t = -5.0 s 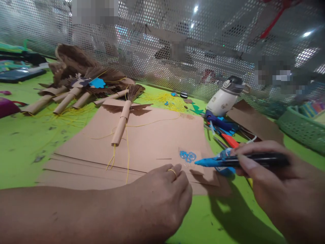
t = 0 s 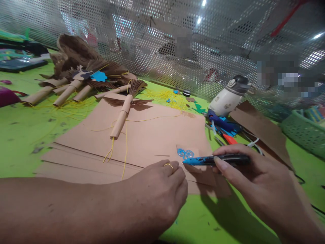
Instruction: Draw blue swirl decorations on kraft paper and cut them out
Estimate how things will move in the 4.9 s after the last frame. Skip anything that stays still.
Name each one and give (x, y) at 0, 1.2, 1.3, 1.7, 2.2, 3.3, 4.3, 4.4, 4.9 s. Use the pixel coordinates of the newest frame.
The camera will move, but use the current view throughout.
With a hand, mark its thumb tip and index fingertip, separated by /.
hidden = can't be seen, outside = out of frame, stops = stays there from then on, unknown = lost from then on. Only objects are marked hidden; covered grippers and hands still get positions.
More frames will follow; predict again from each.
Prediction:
black pen with blue paint-covered tip: (217, 160) (218, 162) (218, 162) (218, 161) (218, 160) (220, 162) (225, 163) (226, 162) (223, 163)
left hand: (178, 199)/(176, 192) (176, 199)/(177, 192) (173, 200)/(177, 191) (173, 201)/(180, 190) (175, 200)/(178, 191) (173, 201)/(182, 188) (174, 201)/(182, 189) (173, 201)/(180, 189) (174, 200)/(178, 191)
right hand: (217, 160)/(214, 159) (218, 161)/(213, 161) (217, 160)/(214, 161) (219, 159)/(215, 160) (218, 157)/(215, 159) (221, 160)/(216, 160) (224, 161)/(219, 161) (225, 160)/(221, 160) (223, 160)/(218, 162)

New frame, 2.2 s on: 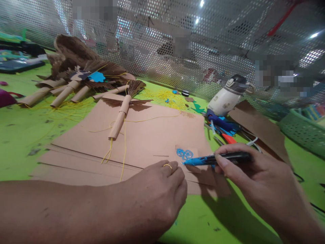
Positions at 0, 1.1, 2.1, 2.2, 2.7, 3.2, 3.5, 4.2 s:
black pen with blue paint-covered tip: (217, 160) (220, 161) (224, 162) (226, 162) (222, 163) (222, 162) (222, 161) (226, 160)
right hand: (217, 157)/(214, 159) (220, 160)/(215, 159) (223, 161)/(218, 161) (225, 160)/(220, 160) (222, 160)/(217, 162) (222, 159)/(217, 160) (222, 158)/(218, 159) (224, 157)/(221, 157)

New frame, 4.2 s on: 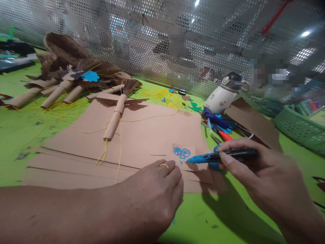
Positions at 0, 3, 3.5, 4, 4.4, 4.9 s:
black pen with blue paint-covered tip: (222, 157) (257, 142) (251, 146) (243, 152) (218, 157) (216, 158)
left hand: (172, 199)/(178, 187) (178, 197)/(176, 191) stops
right hand: (221, 154)/(217, 155) (256, 137)/(258, 137) unknown

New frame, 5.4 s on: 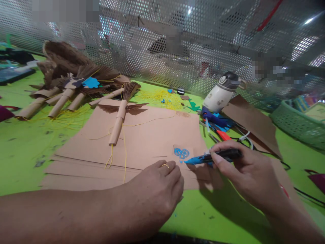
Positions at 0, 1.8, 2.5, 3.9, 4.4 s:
black pen with blue paint-covered tip: (213, 158) hidden (209, 161) (210, 165) (210, 164)
left hand: (178, 193)/(177, 187) (176, 193)/(176, 187) (177, 194)/(175, 188) (179, 194)/(183, 182) (179, 195)/(183, 183)

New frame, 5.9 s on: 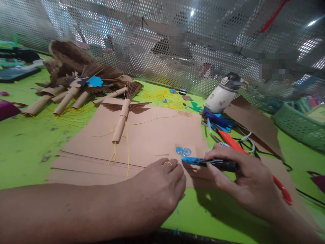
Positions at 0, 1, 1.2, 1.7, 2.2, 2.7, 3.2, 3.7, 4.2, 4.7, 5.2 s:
black pen with blue paint-covered tip: (210, 163) (215, 162) (213, 161) (212, 161) (213, 161) (213, 160) (216, 160) (218, 158) stops
left hand: (180, 191)/(183, 180) (178, 191)/(178, 185) (178, 191)/(178, 184) (179, 191)/(178, 184) (179, 191)/(180, 182) (177, 190)/(178, 184) (180, 190)/(177, 185) (179, 187)/(180, 182) (180, 190)/(179, 183) stops
right hand: (212, 165)/(209, 165) (218, 162)/(216, 165) (215, 164)/(213, 164) (215, 163)/(211, 163) (215, 161)/(212, 162) (217, 161)/(213, 161) (218, 160)/(212, 160) (219, 157)/(214, 159) (220, 157)/(214, 158) (218, 158)/(214, 161) (219, 158)/(214, 161)

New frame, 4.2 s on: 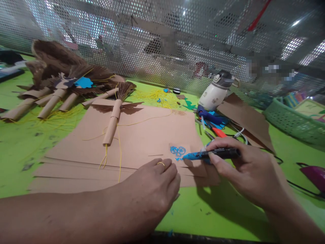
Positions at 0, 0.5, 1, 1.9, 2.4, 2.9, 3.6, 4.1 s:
black pen with blue paint-covered tip: (211, 155) (209, 157) (211, 156) (243, 149) (245, 140) (237, 140) (242, 147) (242, 147)
left hand: (175, 191)/(174, 184) (173, 192)/(173, 185) (173, 192)/(173, 186) (173, 192)/(173, 186) (176, 191)/(174, 187) (173, 191)/(175, 185) (179, 180)/(168, 187) (173, 163)/(162, 175)
right hand: (213, 155)/(207, 156) (211, 156)/(207, 159) (212, 155)/(207, 159) (233, 146)/(232, 146) (242, 133)/(243, 136) (235, 133)/(235, 136) (259, 124)/(254, 122) (194, 162)/(192, 166)

